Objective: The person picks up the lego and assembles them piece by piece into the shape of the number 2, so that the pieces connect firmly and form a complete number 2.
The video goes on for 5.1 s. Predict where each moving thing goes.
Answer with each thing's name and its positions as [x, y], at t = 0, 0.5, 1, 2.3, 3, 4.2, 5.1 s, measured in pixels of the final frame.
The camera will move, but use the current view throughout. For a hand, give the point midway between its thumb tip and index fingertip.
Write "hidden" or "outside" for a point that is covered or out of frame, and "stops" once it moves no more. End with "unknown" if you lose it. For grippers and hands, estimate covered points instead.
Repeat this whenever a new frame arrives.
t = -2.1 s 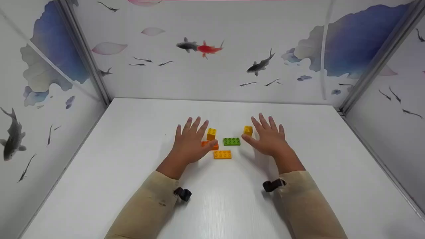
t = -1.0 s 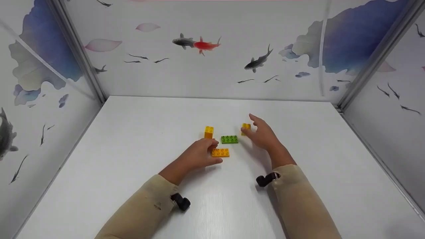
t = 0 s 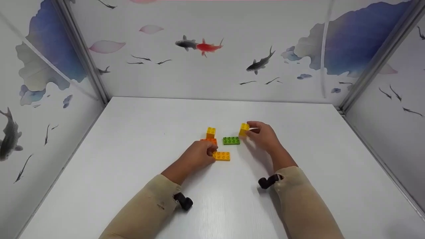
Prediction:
yellow square lego brick: [244, 129] [230, 133] [216, 144] [212, 152] stops
right hand: [249, 128] [235, 132] [221, 143] [216, 152] [214, 151] [220, 141] [219, 143]

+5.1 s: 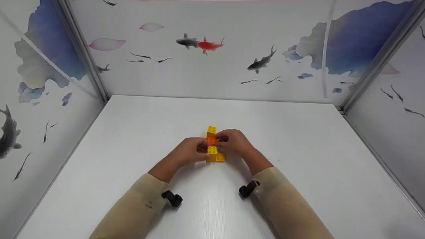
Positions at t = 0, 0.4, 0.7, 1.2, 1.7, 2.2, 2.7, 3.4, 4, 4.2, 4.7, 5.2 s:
orange long lego brick: [211, 141] [212, 139] [216, 134] [222, 137] [217, 142] [217, 143] [217, 146] stops
right hand: [219, 142] [222, 139] [226, 135] [231, 137] [227, 141] [227, 143] [226, 146] [225, 147] [224, 148] [224, 147] [225, 132] [217, 131]

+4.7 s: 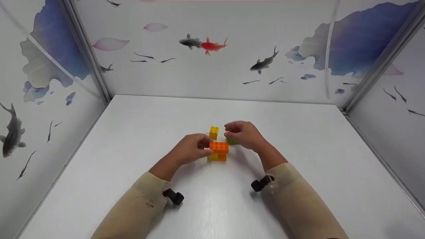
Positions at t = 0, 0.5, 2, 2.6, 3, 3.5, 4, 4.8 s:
yellow square lego brick: [214, 133] [213, 132] [229, 135] [225, 141] stops
right hand: [227, 132] [219, 131] [233, 133] [229, 139] [229, 140] [229, 141] [230, 140] [243, 137]

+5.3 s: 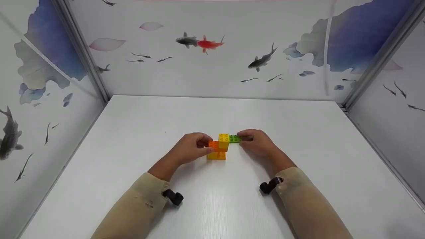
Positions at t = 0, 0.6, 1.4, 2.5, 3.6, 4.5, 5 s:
green flat lego plate: [233, 139] [235, 133] [230, 127] [219, 136] [220, 136] [220, 135] [220, 130]
right hand: [242, 140] [244, 135] [239, 129] [228, 138] [233, 135] [228, 144] [229, 141]

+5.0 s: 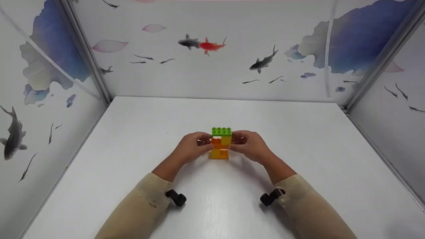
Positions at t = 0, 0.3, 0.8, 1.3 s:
yellow square lego brick: [226, 140] [226, 135] stops

